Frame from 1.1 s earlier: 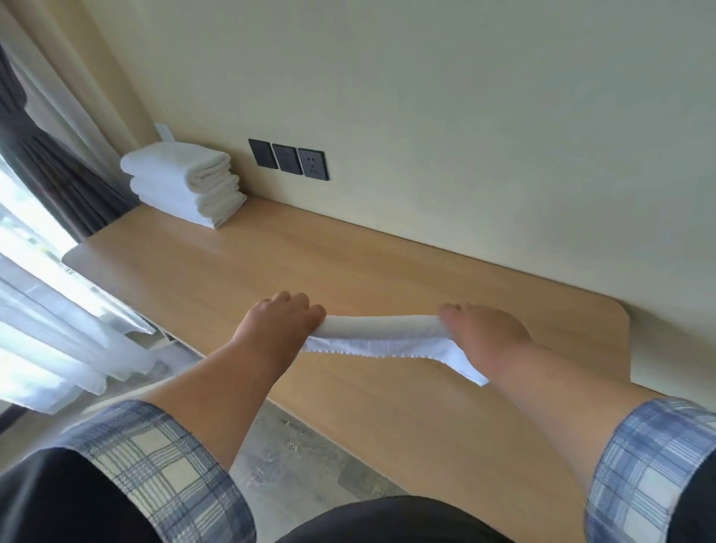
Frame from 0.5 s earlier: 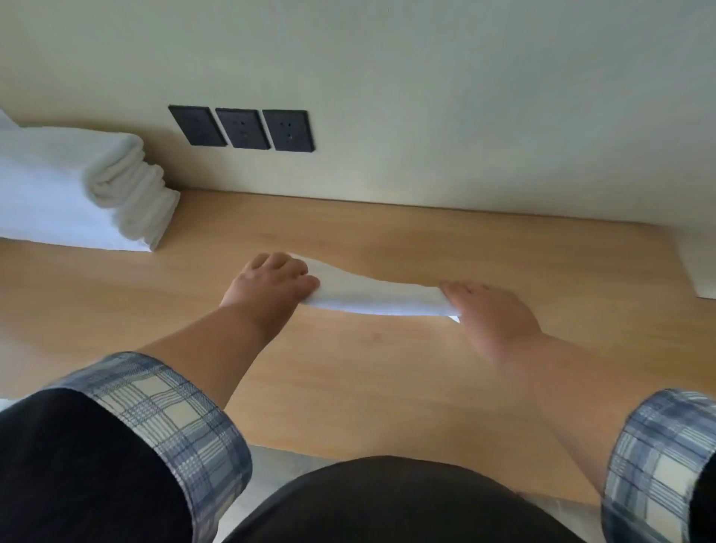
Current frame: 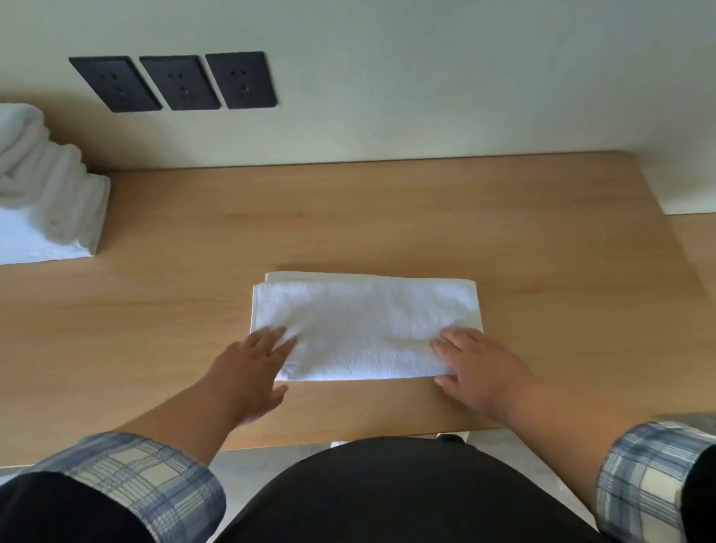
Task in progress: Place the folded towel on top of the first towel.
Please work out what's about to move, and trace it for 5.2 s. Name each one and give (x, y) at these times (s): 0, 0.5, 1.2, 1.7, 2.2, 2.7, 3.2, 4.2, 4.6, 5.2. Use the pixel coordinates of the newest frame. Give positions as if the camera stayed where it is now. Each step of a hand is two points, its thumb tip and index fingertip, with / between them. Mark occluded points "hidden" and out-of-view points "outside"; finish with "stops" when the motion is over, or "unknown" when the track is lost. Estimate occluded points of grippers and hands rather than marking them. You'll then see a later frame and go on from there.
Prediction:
small folded white towel: (369, 327) (364, 327) (375, 318) (373, 318) (366, 301) (190, 327) outside outside outside outside
left hand: (282, 380)/(294, 333) (270, 291)/(271, 292) (288, 265)/(264, 242) (298, 345)/(324, 313) (231, 311)/(264, 286) outside/(28, 336) outside outside outside outside
right hand: (440, 370)/(432, 338) (457, 295)/(444, 282) (469, 292)/(477, 273) (447, 361)/(432, 320) (477, 295)/(477, 293) (327, 276)/(320, 263) (14, 209)/(7, 177) outside outside outside

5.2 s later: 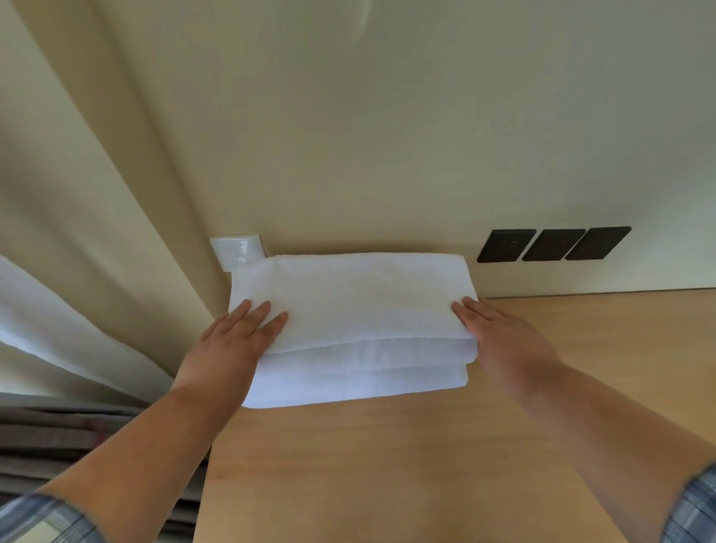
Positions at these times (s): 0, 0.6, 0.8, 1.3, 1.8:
left hand: (236, 361)/(276, 302) (225, 312)/(243, 316) (246, 272)/(261, 285) (251, 269)/(236, 225) (335, 344)/(338, 290)
right hand: (482, 335)/(458, 296) (370, 343)/(368, 292) (369, 347)/(366, 296) (364, 350)/(361, 296) (457, 299)/(458, 288)

